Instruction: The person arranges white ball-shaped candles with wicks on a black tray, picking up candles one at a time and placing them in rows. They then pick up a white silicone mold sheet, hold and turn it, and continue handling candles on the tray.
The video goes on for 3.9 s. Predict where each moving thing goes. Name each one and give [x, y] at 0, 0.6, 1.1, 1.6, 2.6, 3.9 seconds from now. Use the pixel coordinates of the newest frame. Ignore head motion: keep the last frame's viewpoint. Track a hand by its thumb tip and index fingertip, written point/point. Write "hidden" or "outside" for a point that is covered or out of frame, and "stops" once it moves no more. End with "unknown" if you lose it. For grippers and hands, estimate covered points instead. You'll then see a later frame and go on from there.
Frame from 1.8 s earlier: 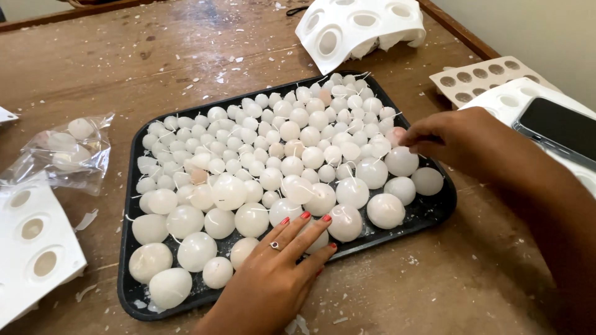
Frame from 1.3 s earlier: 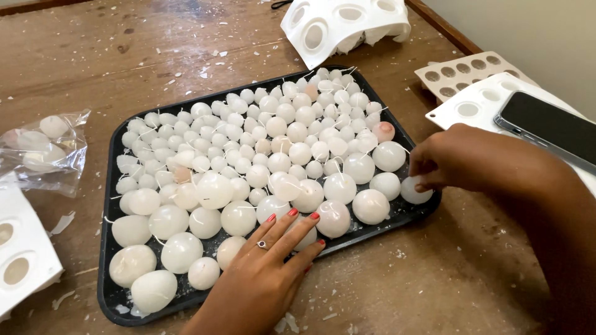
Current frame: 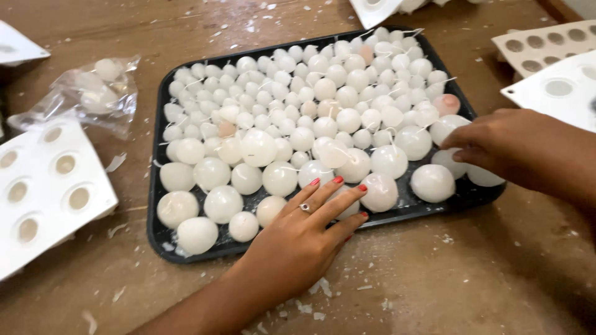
left hand: [346, 237]/[359, 215] [349, 234]/[356, 216] [344, 234]/[356, 214] [341, 232]/[352, 214] [347, 231]/[367, 208] [434, 185]/[458, 157]
right hand: [454, 161]/[442, 148] [470, 160]/[457, 143] unknown

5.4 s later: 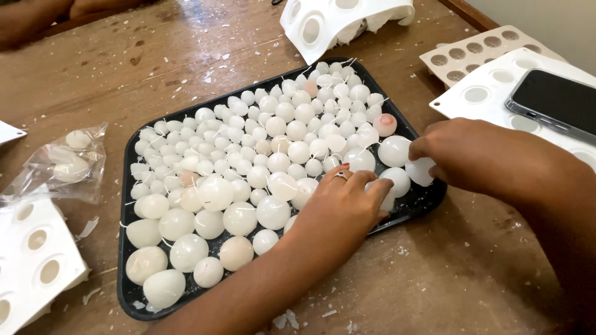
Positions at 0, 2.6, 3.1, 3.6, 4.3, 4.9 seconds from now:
white silicone mold with 15 cavities: [28, 256] [28, 256] outside [1, 314] [13, 326] [20, 330]
left hand: [384, 215]/[383, 184] [85, 293]/[64, 266] outside/[5, 293] outside outside outside

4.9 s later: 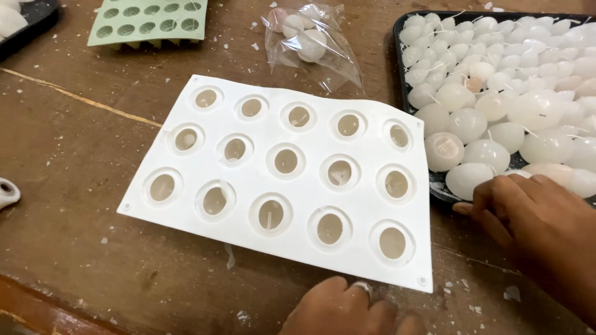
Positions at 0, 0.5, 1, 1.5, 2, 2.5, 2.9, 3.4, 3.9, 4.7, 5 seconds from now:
white silicone mold with 15 cavities: [286, 163] [298, 157] [324, 193] [312, 187] [313, 192] [310, 190] [311, 190] [310, 192] [313, 193] [313, 186] [313, 185]
translucent round wax candle: [392, 243] [407, 238] [433, 297] [419, 287] [422, 293] [422, 301] [415, 293] [407, 299] [412, 298] [417, 293] [419, 292]
right hand: [463, 217]/[488, 211] [446, 236]/[455, 242] [472, 298]/[469, 284] [462, 312]/[467, 308] [466, 308]/[474, 310] [460, 327]/[463, 318] [442, 306]/[432, 288] [448, 321]/[438, 304] [449, 306]/[438, 296] [448, 296]/[439, 283] [449, 301]/[448, 290]

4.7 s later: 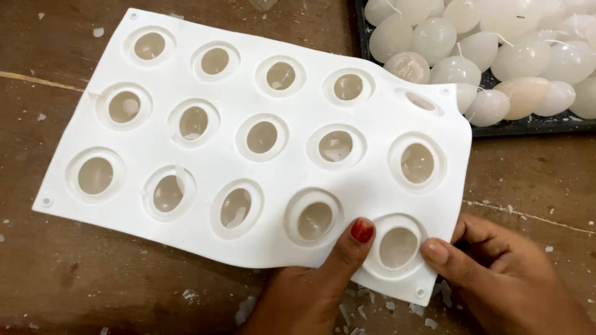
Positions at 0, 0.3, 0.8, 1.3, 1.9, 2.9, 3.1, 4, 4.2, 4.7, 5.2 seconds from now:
white silicone mold with 15 cavities: [262, 138] [262, 137] [266, 149] [267, 149] [266, 134] [262, 138] [260, 135] [262, 132] [262, 132] [260, 132] [258, 134]
left hand: [364, 221]/[352, 207] [375, 230]/[362, 200] [385, 261]/[370, 201] [388, 269]/[377, 210] [381, 238]/[370, 203] [351, 215]/[345, 190] [349, 215]/[343, 180] [347, 214]/[338, 173] [348, 213]/[337, 172] [347, 213]/[335, 183] [348, 215]/[335, 179]
right hand: [430, 241]/[419, 225] [430, 243]/[427, 228] [449, 214]/[442, 195] [441, 200]/[432, 188] [444, 247]/[437, 236] [432, 258]/[425, 236] [434, 254]/[422, 232] [442, 241]/[426, 231] [444, 242]/[429, 236] [447, 239]/[429, 230] [451, 241]/[429, 231]

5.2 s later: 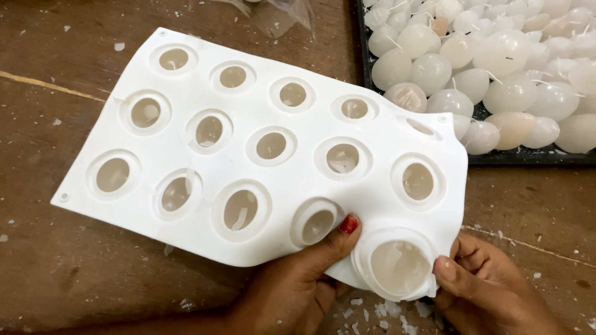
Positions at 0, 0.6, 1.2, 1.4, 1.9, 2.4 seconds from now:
translucent round wax candle: [399, 267] [405, 268] [402, 265] [399, 263] [396, 255] [388, 246]
right hand: [441, 257]/[421, 248] [445, 256]/[424, 250] [441, 256]/[412, 242] [437, 255]/[411, 242] [431, 249]/[400, 234] [424, 242]/[400, 231]

